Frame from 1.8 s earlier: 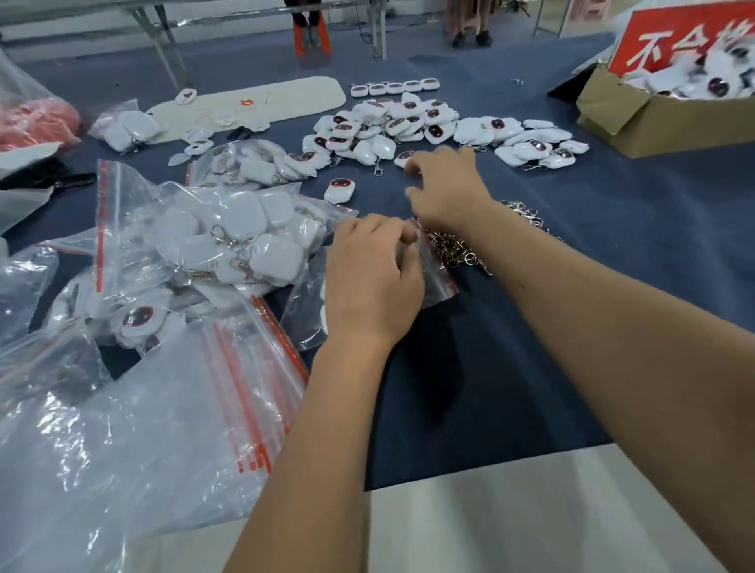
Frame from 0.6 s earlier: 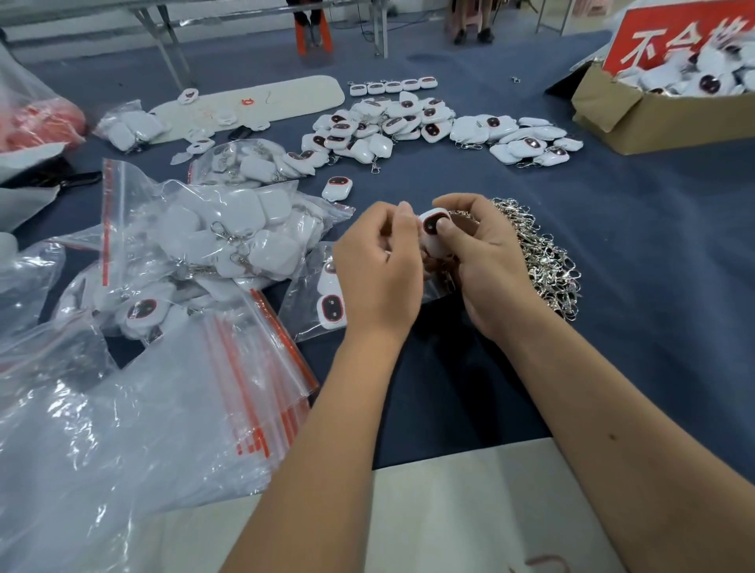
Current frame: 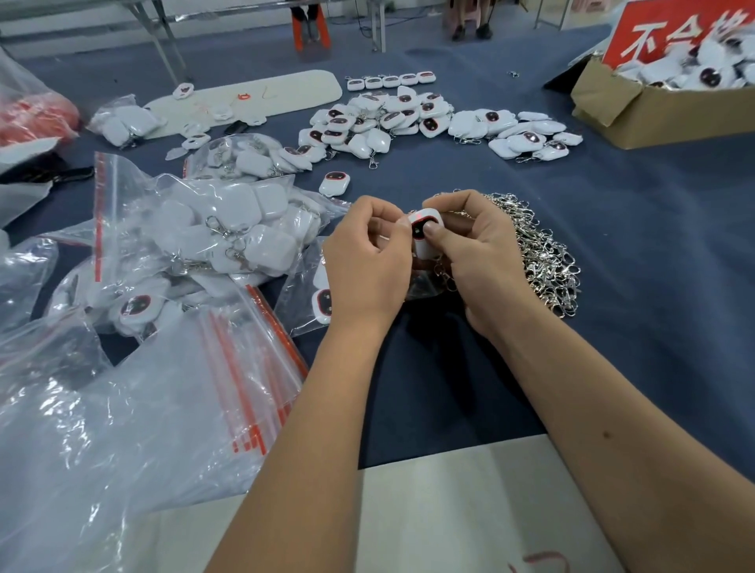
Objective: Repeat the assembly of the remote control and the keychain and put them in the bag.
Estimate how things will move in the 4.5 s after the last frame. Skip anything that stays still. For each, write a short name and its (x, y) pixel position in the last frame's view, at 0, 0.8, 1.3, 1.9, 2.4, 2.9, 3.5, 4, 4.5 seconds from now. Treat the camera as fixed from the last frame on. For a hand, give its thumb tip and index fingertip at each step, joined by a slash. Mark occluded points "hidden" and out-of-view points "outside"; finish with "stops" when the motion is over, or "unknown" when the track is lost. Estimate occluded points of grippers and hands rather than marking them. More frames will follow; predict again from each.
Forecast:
white remote fob with dark oval face: (426, 232) (428, 231) (424, 227) (440, 211) (413, 232) hidden hidden hidden hidden
white remote fob with dark oval face: hidden hidden hidden hidden hidden hidden hidden (365, 151) (406, 167)
left hand: (401, 219)/(404, 224) (395, 224)/(400, 233) (394, 225)/(403, 224) (405, 234)/(385, 237) (374, 233)/(379, 231) (393, 222)/(397, 219) (361, 230)/(366, 228) stops
right hand: (428, 229)/(426, 214) (410, 240)/(422, 222) (423, 242)/(419, 210) (445, 208)/(449, 204) (422, 233)/(430, 222) (388, 234)/(377, 252) (378, 172)/(368, 134) (361, 176)/(353, 157) (423, 175)/(408, 144)

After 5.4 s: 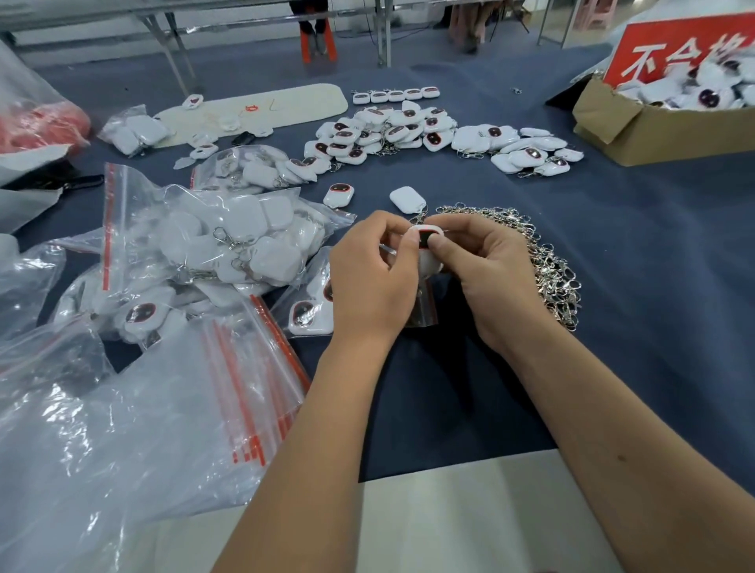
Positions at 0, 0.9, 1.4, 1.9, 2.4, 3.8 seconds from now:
white remote fob with dark oval face: (426, 242) (418, 240) (417, 234) (451, 216) (415, 254) hidden
left hand: (410, 230)/(413, 238) (412, 233)/(416, 242) (406, 226)/(409, 231) (419, 255)/(395, 250) (382, 224)/(379, 228) (269, 214)/(296, 217)
right hand: (433, 245)/(427, 231) (427, 249)/(424, 226) (418, 254)/(417, 232) (444, 232)/(451, 214) (424, 249)/(407, 239) (383, 283)/(375, 281)

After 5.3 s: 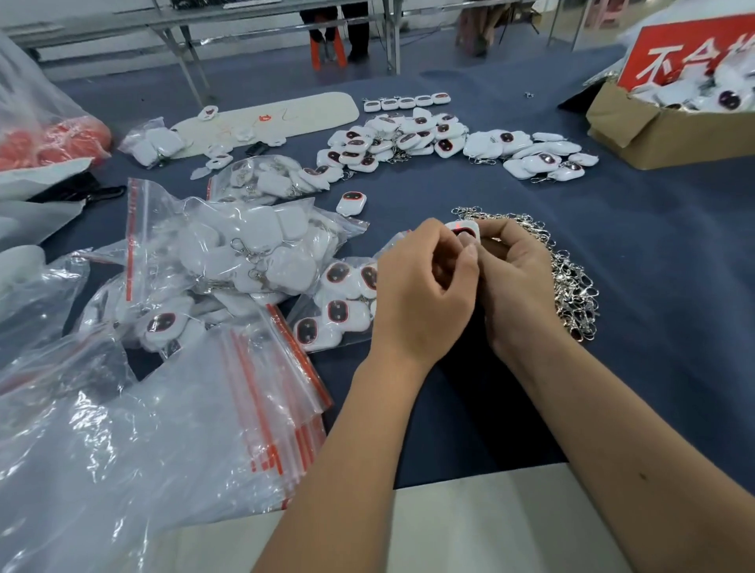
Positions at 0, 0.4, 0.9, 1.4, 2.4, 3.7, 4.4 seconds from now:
small clear zip bag with red strip: (348, 300) (348, 300) (348, 300) (357, 302) (350, 300) (357, 291) (382, 288)
left hand: (464, 243)/(457, 257) (476, 253)/(470, 253) (434, 230)/(441, 263) (409, 228)/(428, 256) (395, 267)/(389, 260) (397, 224)/(401, 223) (442, 244)/(449, 250)
right hand: (458, 238)/(459, 234) (470, 238)/(472, 233) (460, 238)/(464, 235) (461, 237)/(462, 233) (452, 247)/(448, 229) (426, 262)/(411, 262) (511, 188)/(538, 157)

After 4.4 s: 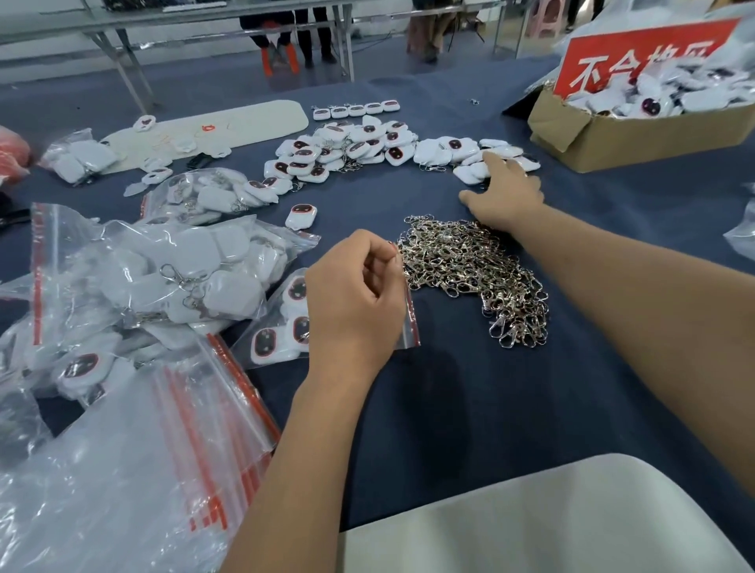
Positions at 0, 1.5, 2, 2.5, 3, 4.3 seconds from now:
small clear zip bag with red strip: (321, 317) (278, 334) (278, 334) (278, 334) (278, 334) (290, 327)
white remote fob with dark oval face: hidden (425, 254) (403, 260) (402, 262) (399, 254) (406, 252)
left hand: (391, 258)/(398, 265) (431, 296)/(434, 300) (374, 255)/(376, 252) (377, 263)/(378, 262) (366, 264)/(375, 264) (342, 261)/(345, 262)
right hand: (461, 195)/(485, 163) (422, 254)/(416, 229) (397, 275)/(388, 229) (407, 256)/(395, 240) (399, 250)/(385, 248) (397, 267)/(392, 253)

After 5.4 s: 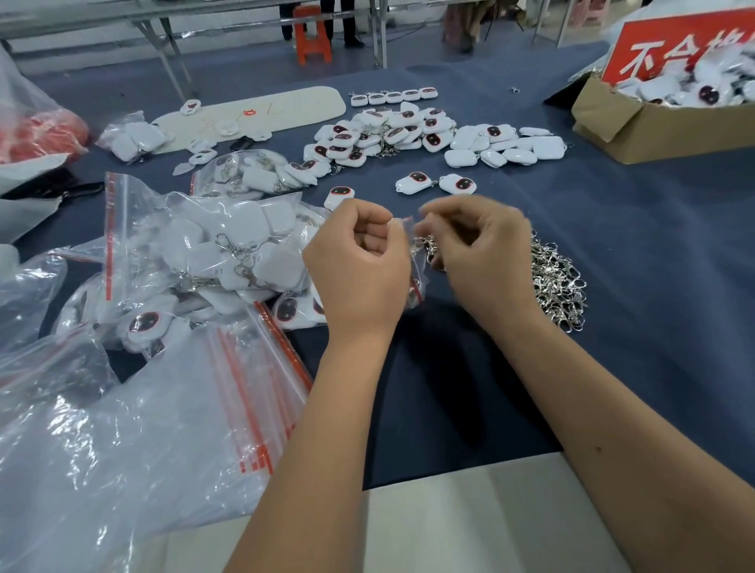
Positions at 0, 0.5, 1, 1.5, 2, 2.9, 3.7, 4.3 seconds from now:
small clear zip bag with red strip: (348, 278) (346, 281) (350, 293) (358, 291) (362, 292) (364, 286) (361, 266) (375, 268)
white remote fob with dark oval face: (458, 184) (455, 170) (443, 239) (456, 240) (459, 240) (422, 253) hidden hidden
left hand: (393, 222)/(390, 226) (414, 230)/(407, 244) (413, 233)/(407, 242) (412, 237)/(407, 244) (412, 235)/(408, 243) (393, 227)/(391, 229) (355, 200)/(354, 203) (375, 191)/(381, 189)
right hand: (434, 222)/(423, 217) (459, 179)/(469, 173) (453, 234)/(451, 239) (459, 229)/(456, 227) (451, 232)/(446, 233) (429, 244)/(425, 250) (428, 247)/(398, 244) (403, 247)/(390, 235)

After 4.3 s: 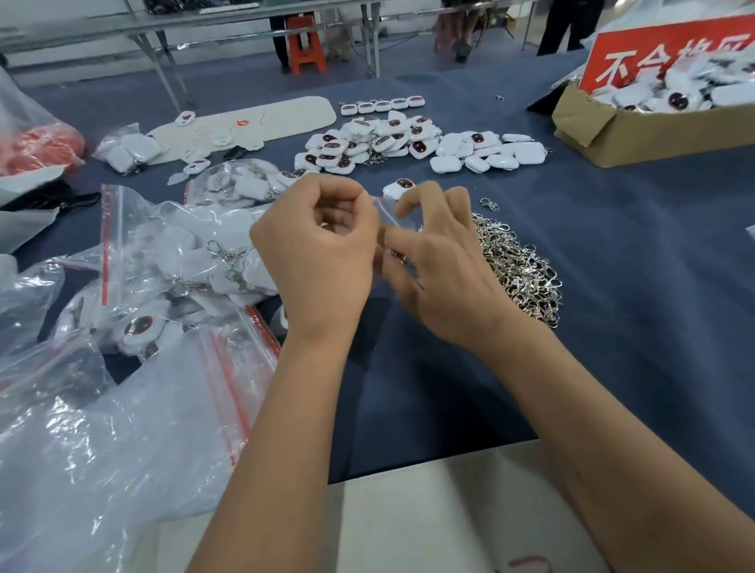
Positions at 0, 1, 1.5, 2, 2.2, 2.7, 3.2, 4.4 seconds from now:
small clear zip bag with red strip: (342, 266) (416, 303) (418, 314) (421, 318) (418, 316) (421, 320) (424, 321) (426, 332)
left hand: (355, 197)/(360, 195) (404, 247)/(399, 235) (395, 243)/(397, 252) (365, 242)/(390, 247) (356, 243)/(380, 251) (370, 245)/(374, 247) (384, 249)/(386, 248) (394, 257)/(390, 263)
right hand: (384, 249)/(373, 239) (443, 209)/(436, 225) (435, 220)/(427, 252) (441, 231)/(438, 245) (436, 232)/(441, 246) (424, 236)/(424, 243) (413, 246)/(414, 254) (403, 251)/(401, 250)

